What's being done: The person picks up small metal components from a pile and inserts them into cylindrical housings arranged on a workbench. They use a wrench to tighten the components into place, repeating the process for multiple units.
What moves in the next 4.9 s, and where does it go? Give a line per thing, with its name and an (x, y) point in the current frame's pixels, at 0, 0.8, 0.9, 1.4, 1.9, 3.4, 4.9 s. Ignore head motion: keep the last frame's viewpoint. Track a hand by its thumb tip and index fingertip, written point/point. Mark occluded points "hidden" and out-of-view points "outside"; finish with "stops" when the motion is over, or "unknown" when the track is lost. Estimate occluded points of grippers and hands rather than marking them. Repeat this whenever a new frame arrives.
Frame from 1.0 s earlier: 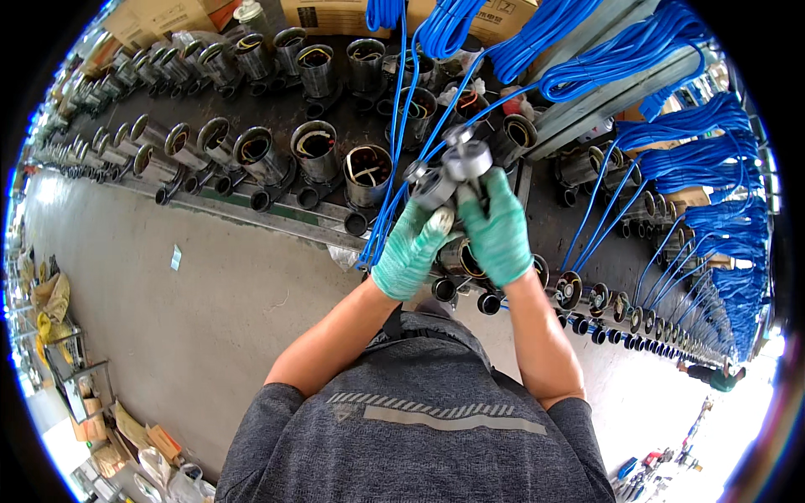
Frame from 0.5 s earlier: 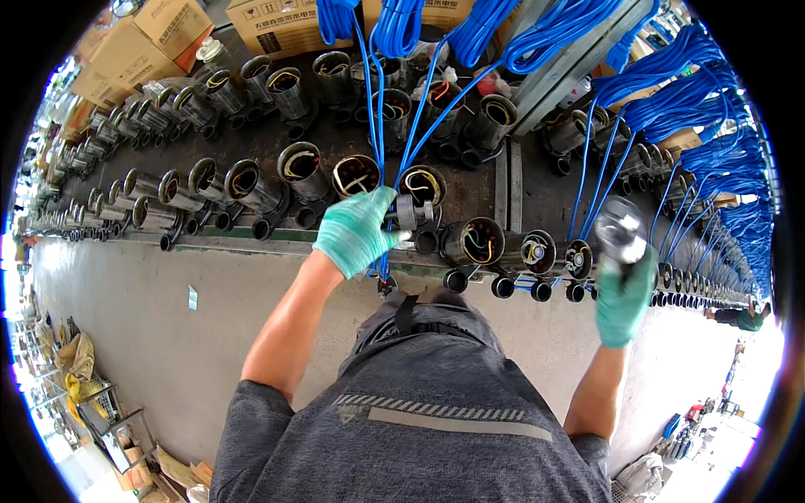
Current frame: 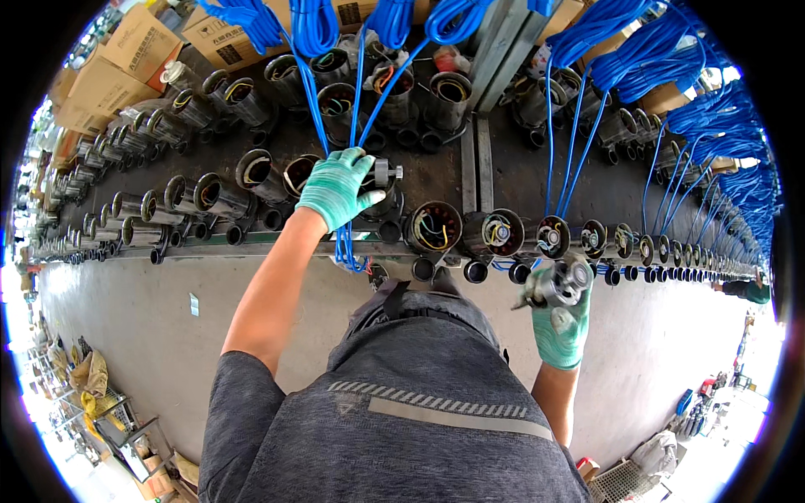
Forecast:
metal rotor with shaft and bearings: (562, 282) (541, 267) (537, 261) (459, 219) (438, 225) stops
metal rotor with shaft and bearings: (377, 174) (379, 172) (379, 172) (379, 172) (379, 172) (449, 183) (414, 237)
cylindrical steel housing with yellow and white wires: (380, 199) (380, 199) (380, 199) (380, 199) (380, 199) (379, 229) (362, 229)
left hand: (378, 194)/(367, 156) (446, 254)/(443, 223) (441, 252)/(442, 225) (417, 247)/(422, 232) (419, 250)/(426, 230) (374, 284)/(369, 273) (352, 218)/(371, 219)
right hand: (551, 311)/(569, 250) (511, 280)/(534, 250) (511, 274)/(533, 244) (452, 233)/(456, 206) (445, 238)/(440, 213) (467, 198)/(469, 181) (427, 248)/(430, 227)

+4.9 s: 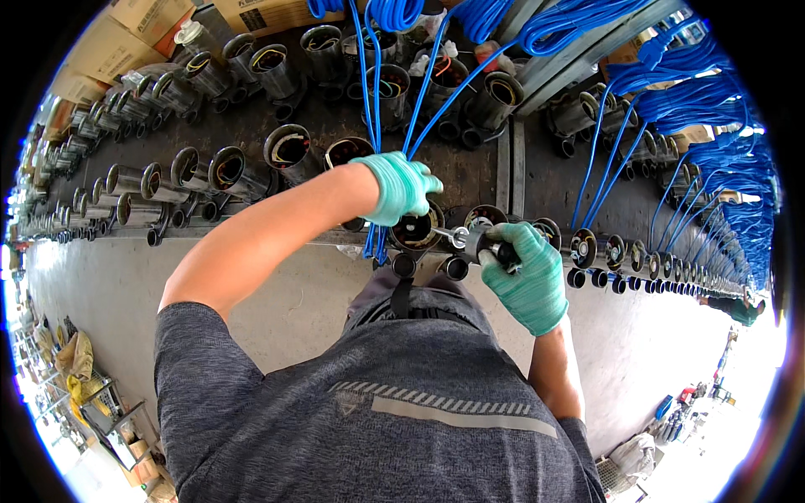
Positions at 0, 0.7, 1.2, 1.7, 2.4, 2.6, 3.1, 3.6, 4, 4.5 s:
metal rotor with shaft and bearings: (479, 243) (413, 224) (419, 225) (417, 226) (410, 224) (409, 227) (415, 220) stops
cylindrical steel housing with crossed white wires: (350, 158) (350, 158) (350, 158) (350, 158) (339, 222) (339, 216) stops
left hand: (394, 212)/(411, 213) (434, 185)/(439, 181) (434, 183)/(439, 179) (406, 209)/(406, 183) (348, 276)/(346, 267) (348, 275)/(346, 266) (339, 268)/(333, 257) (327, 242)/(332, 210) (353, 247)/(349, 226) (331, 223)/(332, 212)
right hand: (486, 254)/(492, 234) (411, 229)/(412, 211) (417, 232)/(414, 216) (411, 244)/(417, 211) (406, 247)/(411, 217) (405, 249)/(410, 219) (458, 281)/(458, 266) (368, 271)/(373, 254) (363, 231)/(366, 232) (365, 229)/(367, 231)

